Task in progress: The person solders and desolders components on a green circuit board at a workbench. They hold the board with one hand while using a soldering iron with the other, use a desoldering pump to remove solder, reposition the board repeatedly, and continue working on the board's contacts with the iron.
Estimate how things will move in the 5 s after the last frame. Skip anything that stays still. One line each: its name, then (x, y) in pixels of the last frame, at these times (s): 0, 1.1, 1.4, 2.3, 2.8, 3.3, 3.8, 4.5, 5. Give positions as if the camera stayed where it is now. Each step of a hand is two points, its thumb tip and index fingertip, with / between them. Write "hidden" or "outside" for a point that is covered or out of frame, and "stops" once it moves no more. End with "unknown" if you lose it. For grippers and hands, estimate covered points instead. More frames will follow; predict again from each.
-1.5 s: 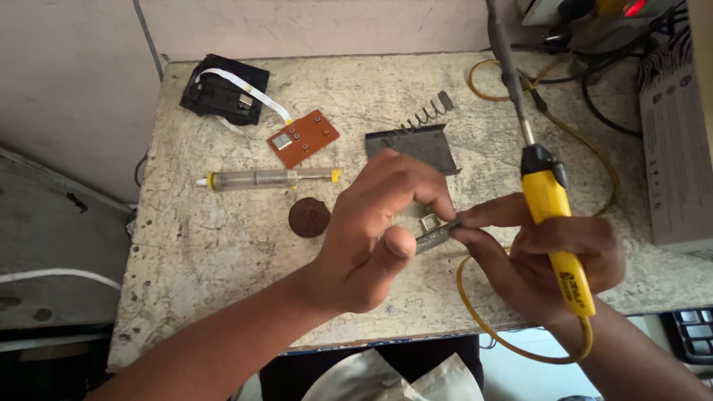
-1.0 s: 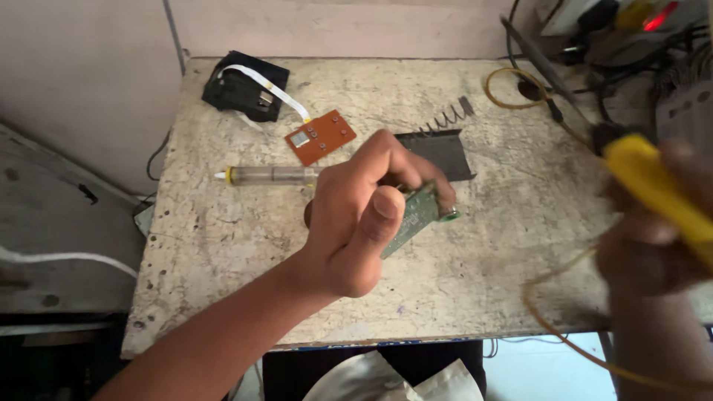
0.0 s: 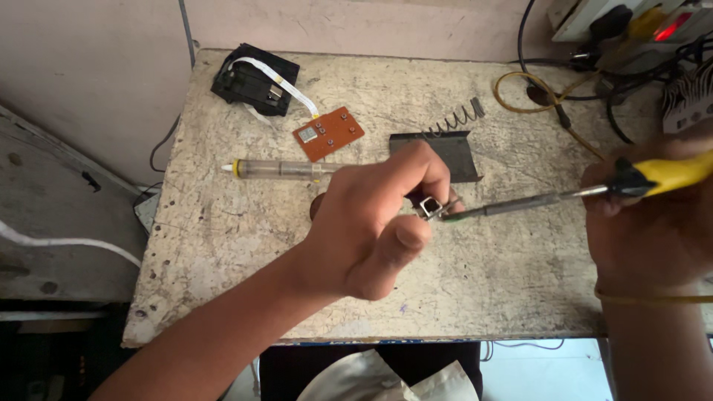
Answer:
green circuit board: (436, 215) (433, 218) (421, 223) (426, 232) (432, 234) (440, 214) (418, 209) (388, 202) (380, 198)
yellow-handled soldering iron: (626, 183) (611, 175) (608, 178) (611, 175) (613, 172) (618, 188) (601, 263) (490, 311) (566, 249)
left hand: (411, 236)/(429, 210) (408, 219)/(431, 210) (404, 198)/(423, 211) (416, 190)/(424, 220) (419, 204)/(419, 223) (420, 202)/(421, 221) (444, 203)/(410, 210) (350, 138)/(383, 179) unknown
right hand: (670, 190)/(647, 177) (687, 175)/(647, 170) (697, 174)/(648, 171) outside/(654, 172) outside/(648, 169) outside/(672, 182) (616, 297)/(627, 278) (495, 358)/(512, 340) (644, 314)/(639, 282)

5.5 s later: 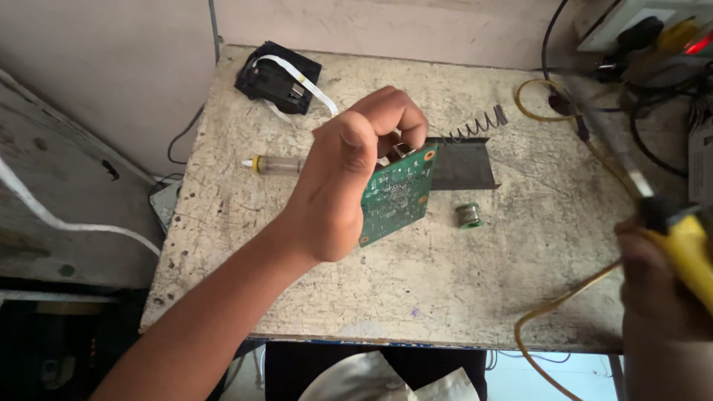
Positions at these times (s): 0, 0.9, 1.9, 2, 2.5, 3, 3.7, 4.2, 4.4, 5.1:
green circuit board: (394, 196) (398, 198) (399, 189) (400, 188) (406, 172) (399, 170) (392, 162) (403, 179) (404, 180) (404, 186)
yellow-handled soldering iron: (657, 212) (587, 229) (552, 219) (554, 214) (541, 193) (572, 196) (566, 249) (511, 282) (505, 277) (505, 277)
left hand: (341, 123)/(392, 165) (342, 112)/(395, 165) (311, 107)/(400, 144) (312, 111)/(402, 146) (321, 131)/(402, 133) (297, 108)/(392, 127) (316, 123)/(391, 127) (334, 140)/(401, 142) (336, 147)/(402, 146) (334, 123)/(411, 149)
right hand: (712, 269)/(678, 248) (650, 259)/(635, 226) (603, 244)/(613, 232) (612, 232)/(614, 224) (597, 193)/(587, 215) (633, 206)/(619, 212) (577, 280)/(595, 255) (494, 306)/(528, 307) (485, 303)/(520, 302) (479, 298)/(513, 301)

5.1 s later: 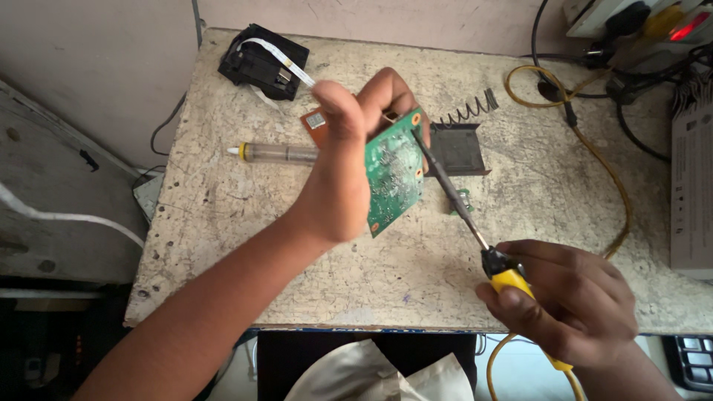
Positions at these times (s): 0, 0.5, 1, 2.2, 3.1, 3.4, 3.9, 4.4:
green circuit board: (393, 172) (391, 175) (394, 177) (405, 177) (411, 178) stops
yellow-handled soldering iron: (496, 263) (490, 260) (489, 262) (468, 268) (471, 272) stops
left hand: (320, 104)/(401, 135) (306, 93)/(400, 134) (314, 95)/(401, 137) (356, 139)/(404, 148) (362, 153)/(406, 155) (362, 153)/(406, 157) (361, 151)/(412, 151) (362, 154)/(411, 146)
right hand: (470, 284)/(504, 286) (468, 281)/(499, 288) (465, 285)/(493, 288) (449, 279)/(488, 303) (452, 291)/(487, 306) stops

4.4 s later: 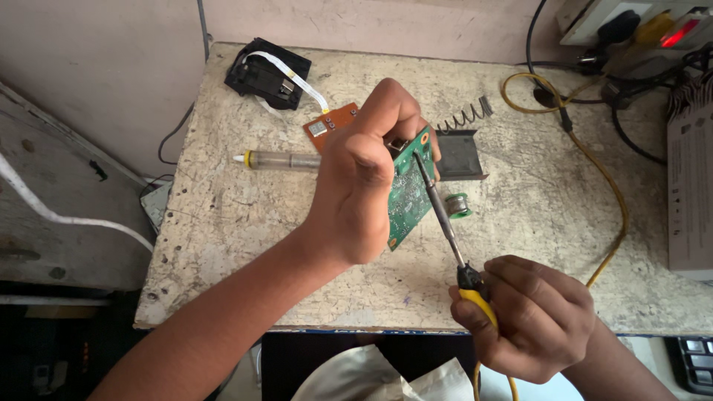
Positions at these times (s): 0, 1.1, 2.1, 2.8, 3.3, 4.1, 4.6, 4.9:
green circuit board: (410, 189) (408, 191) (416, 187) (427, 184) (402, 183) (406, 188) (411, 186) (415, 188)
yellow-handled soldering iron: (467, 277) (467, 277) (480, 286) (491, 248) (466, 280) (460, 273) (453, 270) (446, 269)
left hand: (362, 162)/(408, 154) (369, 149)/(399, 161) (387, 180)/(407, 156) (396, 161)/(405, 167) (336, 120)/(393, 148) (354, 128)/(396, 153) (382, 136)/(394, 155) (386, 139)/(397, 153)
right hand: (446, 292)/(485, 311) (448, 290)/(484, 310) (462, 294)/(491, 315) (466, 264)/(482, 290) (456, 291)/(486, 318) (445, 281)/(475, 310) (444, 277)/(473, 312) (439, 275)/(466, 311)

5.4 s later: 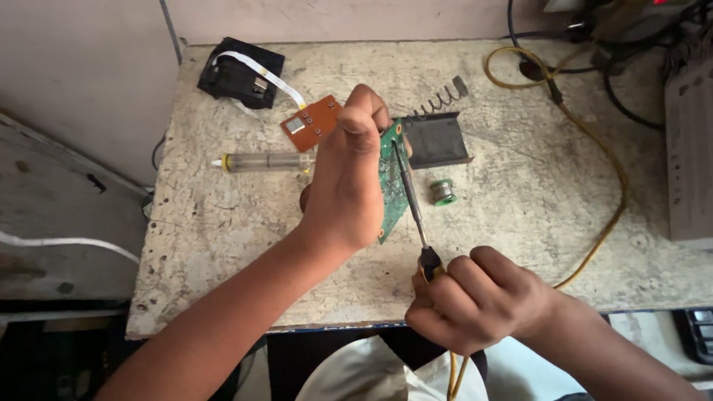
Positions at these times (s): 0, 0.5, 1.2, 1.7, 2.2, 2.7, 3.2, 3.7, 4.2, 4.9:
green circuit board: (392, 182) (382, 179) (377, 193) (379, 198) (382, 203) (405, 199) (411, 196) (410, 199) (399, 210) (408, 210)
yellow-handled soldering iron: (429, 260) (494, 231) (649, 168) (576, 214) (604, 206) (639, 133) (622, 105) (601, 115) (599, 118) (591, 123)
left hand: (347, 123)/(373, 141) (307, 109)/(375, 138) (273, 116)/(373, 143) (288, 127)/(394, 148) (323, 188)/(392, 177) (364, 207)/(395, 191) (393, 222)/(410, 192) (397, 224)/(410, 192) (417, 234)/(413, 197) (431, 235)/(415, 204)
right hand: (433, 263)/(461, 308) (468, 230)/(482, 259) (683, 219)/(654, 204) (629, 234)/(613, 211) (695, 226)/(627, 213) outside/(643, 111) (709, 72)/(625, 107) (700, 76)/(624, 114) (680, 83)/(616, 116) (661, 76)/(612, 109)

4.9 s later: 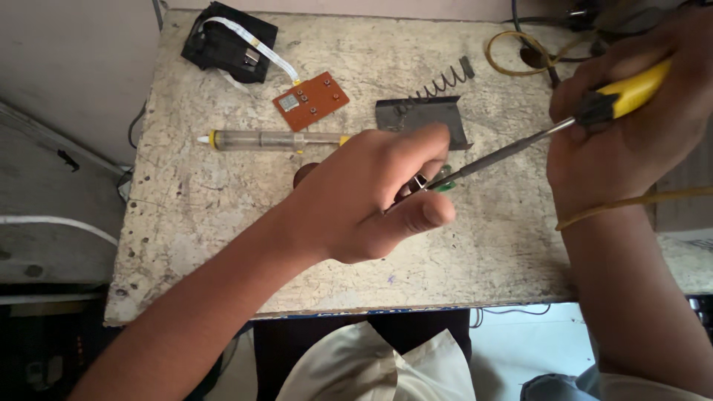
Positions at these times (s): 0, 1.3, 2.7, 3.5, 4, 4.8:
green circuit board: (410, 194) hidden (397, 183) (370, 144) (351, 118) (387, 168)
yellow-handled soldering iron: (593, 110) (583, 179) (572, 194) (467, 265) (485, 240) (666, 84)
left hand: (440, 219)/(414, 189) (406, 156)/(406, 169) (393, 138)/(393, 157) (385, 117)/(379, 140) (267, 51)/(320, 89) (393, 111)/(387, 99)
right hand: (668, 63)/(615, 97) (637, 143)/(627, 153) (635, 195)/(622, 184) (469, 296)/(499, 302) (492, 279)/(531, 283) (657, 78)/(643, 112)

